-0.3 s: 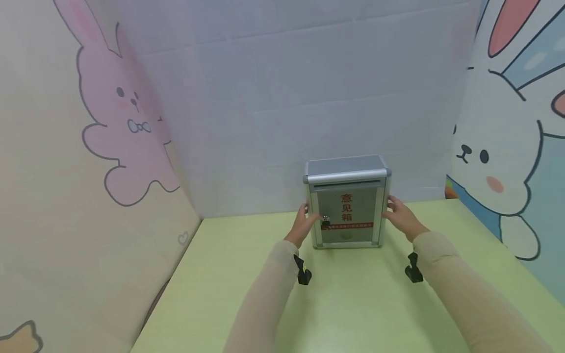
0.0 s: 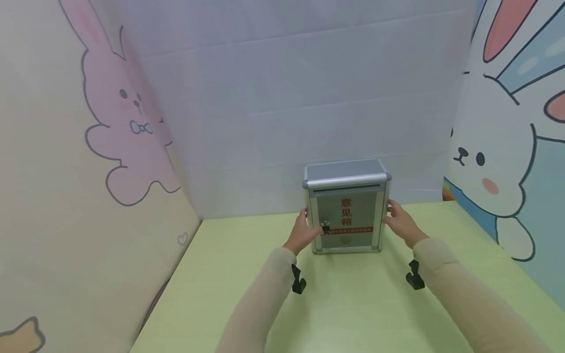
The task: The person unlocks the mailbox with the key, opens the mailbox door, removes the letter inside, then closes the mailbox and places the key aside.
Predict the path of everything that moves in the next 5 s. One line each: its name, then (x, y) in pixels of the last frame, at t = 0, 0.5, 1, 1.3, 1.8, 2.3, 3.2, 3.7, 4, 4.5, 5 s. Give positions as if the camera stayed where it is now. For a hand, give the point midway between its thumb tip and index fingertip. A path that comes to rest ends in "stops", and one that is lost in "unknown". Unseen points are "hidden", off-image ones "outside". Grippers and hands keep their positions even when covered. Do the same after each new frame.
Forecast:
silver metal mailbox: (346, 209) (346, 218) (346, 229) stops
black-headed keys: (326, 227) (326, 227) (326, 227) (326, 227) (326, 227) (326, 227) (315, 250) (315, 248) (315, 246) (308, 242) (310, 245)
left hand: (313, 218) (310, 228) (303, 241) (300, 248) stops
right hand: (383, 209) (389, 217) (392, 232) (392, 238) (394, 238) (365, 256) (324, 271) (323, 271) stops

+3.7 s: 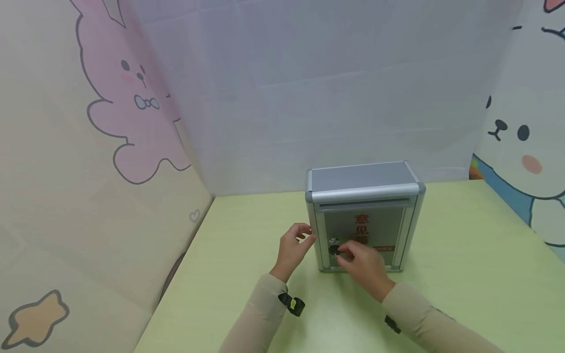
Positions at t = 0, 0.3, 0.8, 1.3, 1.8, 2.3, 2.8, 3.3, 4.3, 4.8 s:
black-headed keys: (335, 249) (335, 248) (332, 247) (334, 248) (335, 248) (335, 249) (338, 255) (342, 263) (354, 274) (357, 278)
right hand: (337, 256) (338, 258) (337, 258) (334, 259) (334, 259) (335, 262) (337, 267) (342, 274) (353, 287) (357, 291)

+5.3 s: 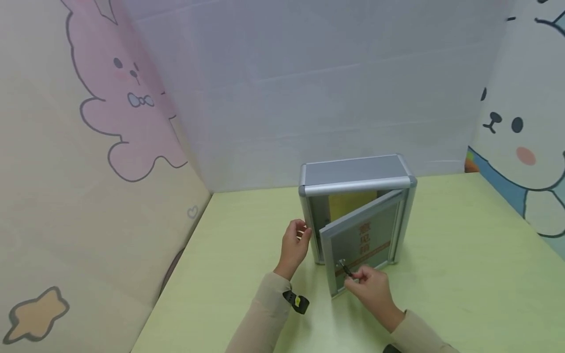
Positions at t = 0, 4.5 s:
yellow envelopes: (349, 205) (319, 237)
left hand: (307, 228) (321, 242)

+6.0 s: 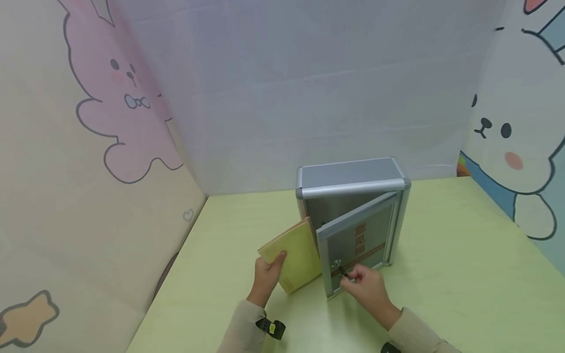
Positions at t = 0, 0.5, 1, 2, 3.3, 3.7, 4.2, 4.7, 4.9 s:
yellow envelopes: (294, 255) (286, 259) (280, 261) (281, 264) (287, 273) (288, 276) (289, 277) stops
left hand: (284, 253) (275, 256) (267, 251) (263, 244) (269, 252) (267, 255) (269, 259) (268, 263) (267, 264)

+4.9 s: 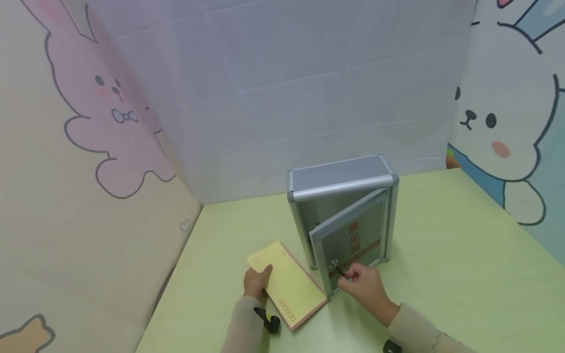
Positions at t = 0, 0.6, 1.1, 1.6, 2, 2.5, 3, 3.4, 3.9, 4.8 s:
black-headed keys: (340, 271) (340, 271) (340, 271) (339, 270) (340, 270) (339, 270) (336, 268) (333, 262) (327, 256) (322, 246)
left hand: (265, 269) (265, 273) (259, 271) (271, 253) (282, 247) (290, 241) (295, 240) (298, 235) (298, 239) (300, 241)
right hand: (343, 283) (344, 283) (344, 283) (343, 283) (342, 283) (342, 283) (339, 280) (335, 276) (329, 268) (323, 258)

